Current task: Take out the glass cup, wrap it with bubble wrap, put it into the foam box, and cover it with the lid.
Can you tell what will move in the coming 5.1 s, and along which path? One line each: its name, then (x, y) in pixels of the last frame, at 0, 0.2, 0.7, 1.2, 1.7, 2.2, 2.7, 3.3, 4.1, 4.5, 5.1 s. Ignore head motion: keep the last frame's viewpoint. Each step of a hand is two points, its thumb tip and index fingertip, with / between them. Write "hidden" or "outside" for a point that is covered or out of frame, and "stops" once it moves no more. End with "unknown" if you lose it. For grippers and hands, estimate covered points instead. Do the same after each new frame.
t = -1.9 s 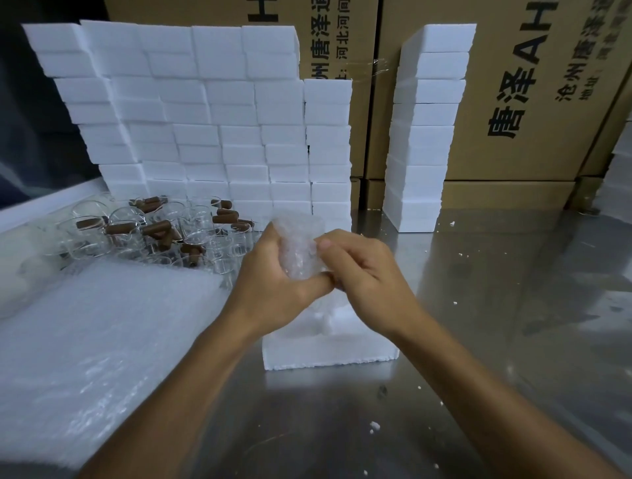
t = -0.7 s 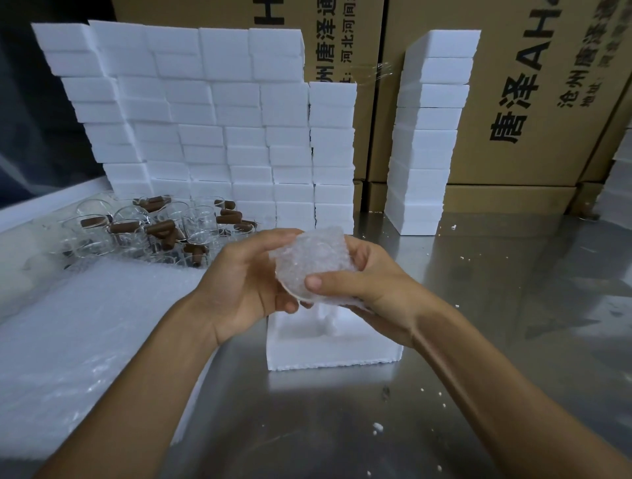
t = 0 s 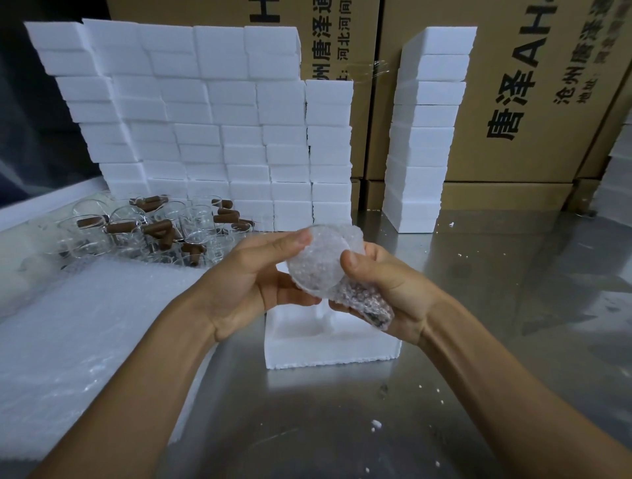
bubble-wrapped glass cup: (328, 267) (327, 271) (316, 259) (321, 269) (312, 248) (319, 242) (315, 246) (326, 255) (307, 303) (309, 296) (312, 292)
white foam box base: (332, 339) (332, 339) (332, 339) (332, 339) (332, 339) (332, 339) (332, 339) (332, 339) (332, 339) (337, 332) (337, 326)
left hand: (317, 237)/(334, 243) (316, 288)/(329, 246) (321, 291)/(307, 234) (320, 292)/(321, 238) (319, 281)/(294, 228) (311, 271)/(303, 218) (296, 267)/(298, 222) (327, 289)/(311, 216) (298, 330)/(300, 280) (305, 317)/(303, 265) (319, 298)/(300, 269)
right hand: (351, 268)/(307, 255) (322, 291)/(300, 257) (307, 289)/(315, 230) (315, 302)/(325, 267) (311, 277)/(323, 216) (324, 252)/(341, 209) (355, 224)/(360, 241) (352, 233)/(354, 250) (321, 283)/(327, 299) (336, 286)/(338, 296) (343, 288)/(343, 290)

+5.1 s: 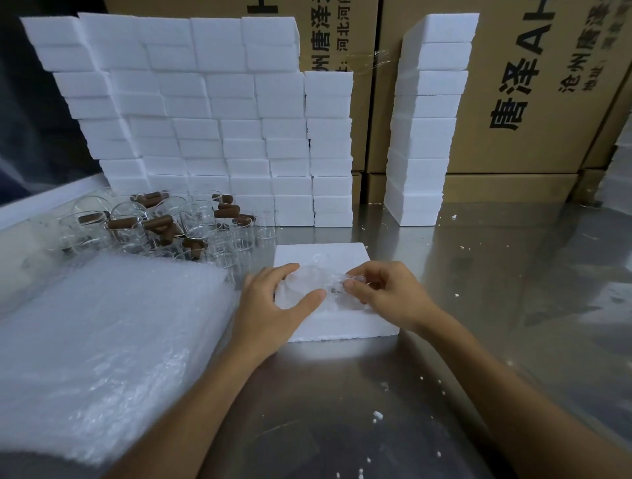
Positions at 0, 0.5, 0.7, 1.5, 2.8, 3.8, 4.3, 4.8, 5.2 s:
white foam box base: (338, 318) (336, 316) (336, 316) (336, 316) (333, 318) (332, 318) (336, 313) (361, 282) (373, 247)
white foam box lid: (321, 255) (321, 255) (321, 255) (337, 239) (332, 276) (331, 275) (335, 273) (370, 240) (376, 215)
left hand: (320, 291)/(301, 262) (321, 290)/(302, 264) (325, 289)/(301, 264) (263, 227)/(280, 216) (293, 274)/(288, 254) (312, 312)/(285, 265) (300, 289)/(287, 246) (334, 322)/(353, 303) (342, 321)/(360, 315)
right hand: (344, 281)/(344, 283) (349, 277)/(345, 286) (357, 273)/(355, 271) (396, 231)/(384, 235) (352, 289)/(373, 237) (360, 321)/(370, 255) (363, 337)/(366, 270) (363, 288)/(365, 247) (388, 253)/(379, 214)

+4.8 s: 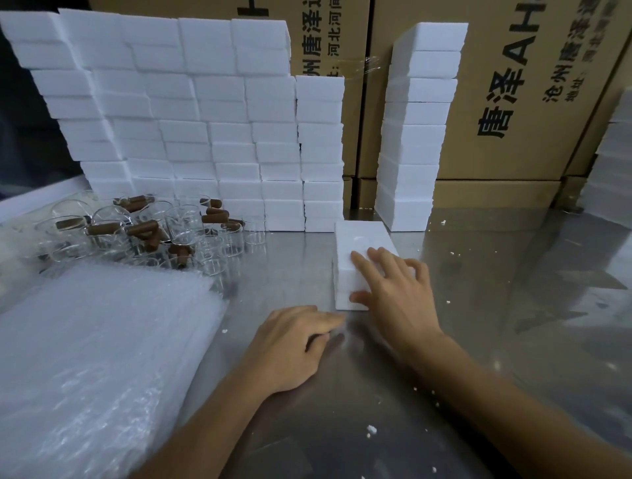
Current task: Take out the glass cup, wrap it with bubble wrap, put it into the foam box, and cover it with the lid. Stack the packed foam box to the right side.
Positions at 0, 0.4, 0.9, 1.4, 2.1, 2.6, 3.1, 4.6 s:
white foam box base: (354, 289) (364, 253) (367, 250) (369, 249) (368, 250) (364, 245) (367, 230) (371, 223)
white foam box lid: (362, 247) (367, 222) (371, 219) (374, 220) (374, 220) (370, 215) (369, 204) (370, 199)
left hand: (326, 331)/(345, 312) (334, 330)/(352, 323) (336, 331)/(352, 325) (336, 331)/(352, 324) (337, 332)/(352, 323) (337, 332)/(351, 323) (340, 336)/(354, 334) unknown
right hand: (355, 295)/(357, 254) (380, 259)/(370, 220) (364, 260)/(379, 221) (364, 261)/(380, 224) (363, 262)/(381, 228) (358, 253)/(375, 218) (380, 235)/(374, 201) unknown

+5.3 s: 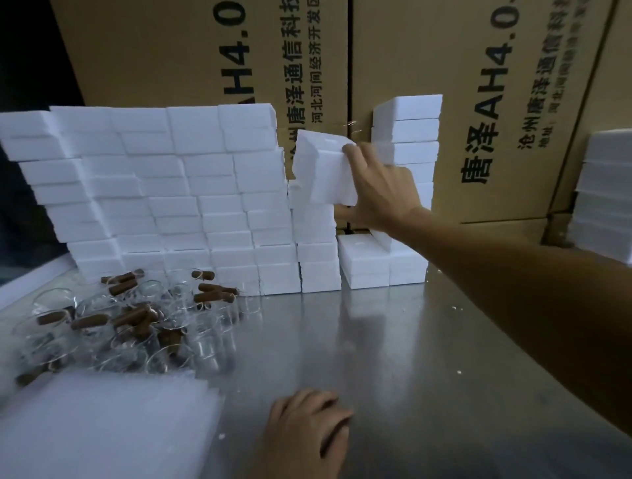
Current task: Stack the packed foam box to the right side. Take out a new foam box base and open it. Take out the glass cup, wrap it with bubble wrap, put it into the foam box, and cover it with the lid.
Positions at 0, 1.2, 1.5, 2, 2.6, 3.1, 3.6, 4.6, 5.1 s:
white foam box base: (328, 188) (342, 435) (360, 475) (352, 451) (327, 425) stops
white foam box lid: (325, 154) (332, 452) (361, 457) (354, 458) (318, 413) (304, 413) stops
glass cup with wooden handle: hidden hidden hidden hidden hidden (241, 324) (241, 324) (210, 302) (315, 357)
left hand: (359, 463)/(366, 444) (277, 386)/(264, 387) (302, 402)/(298, 378) (290, 383)/(263, 443) (267, 377)/(269, 362) (286, 386)/(283, 362) (286, 383)/(284, 364) (286, 381)/(286, 367) (284, 369)/(276, 323)
right hand: (335, 209)/(351, 153) (392, 447)/(383, 352) (390, 410)/(382, 357) (389, 361)/(429, 405) (353, 355)/(361, 338) (354, 356)/(354, 352) (236, 324)/(237, 287) (235, 307)/(241, 308) (342, 373)/(368, 384)

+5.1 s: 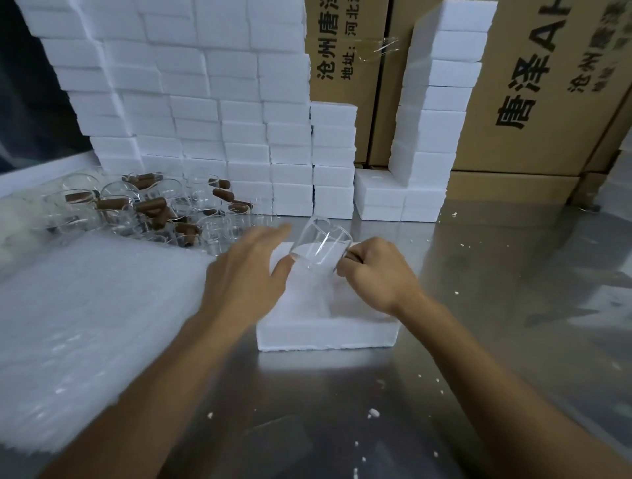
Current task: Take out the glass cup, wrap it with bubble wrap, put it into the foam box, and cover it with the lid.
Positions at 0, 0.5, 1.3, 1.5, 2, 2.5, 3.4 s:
glass cup with wooden handle: (322, 246) (317, 256) (326, 240) (327, 247) (326, 247) (332, 244) (345, 221)
bubble wrap sheet: (89, 326) (89, 326) (89, 326) (84, 312) (82, 314) (133, 241) (247, 263)
left hand: (292, 256)/(288, 215) (327, 294)/(308, 251) (264, 257)/(260, 246) (214, 251)/(199, 253) (179, 259)/(173, 252) (225, 233)/(254, 225) (279, 252)/(277, 263)
right hand: (346, 266)/(369, 273) (331, 284)/(336, 271) (325, 278)/(312, 212) (328, 284)/(311, 221) (326, 286)/(314, 227) (330, 281)/(322, 223) (322, 263)/(335, 199)

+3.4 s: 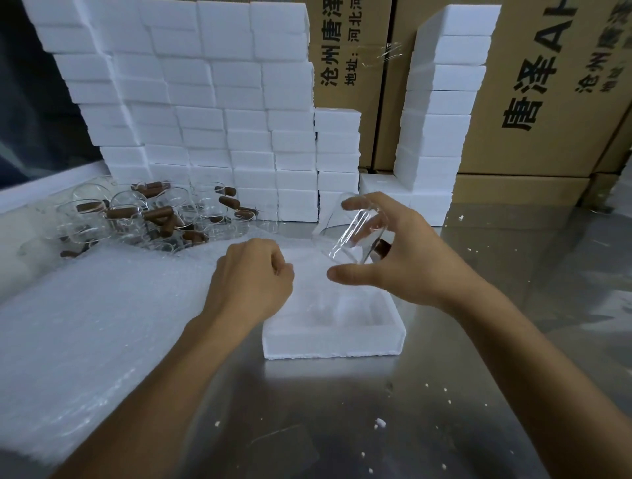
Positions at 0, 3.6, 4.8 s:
glass cup with wooden handle: (349, 230) (284, 266) (307, 259)
bubble wrap sheet: (252, 272) (331, 258) (339, 203)
left hand: (284, 260)/(282, 271) (309, 218)/(293, 208) (327, 252)/(323, 239)
right hand: (326, 273)/(339, 208) (349, 224)/(335, 206) (374, 212)/(372, 219)

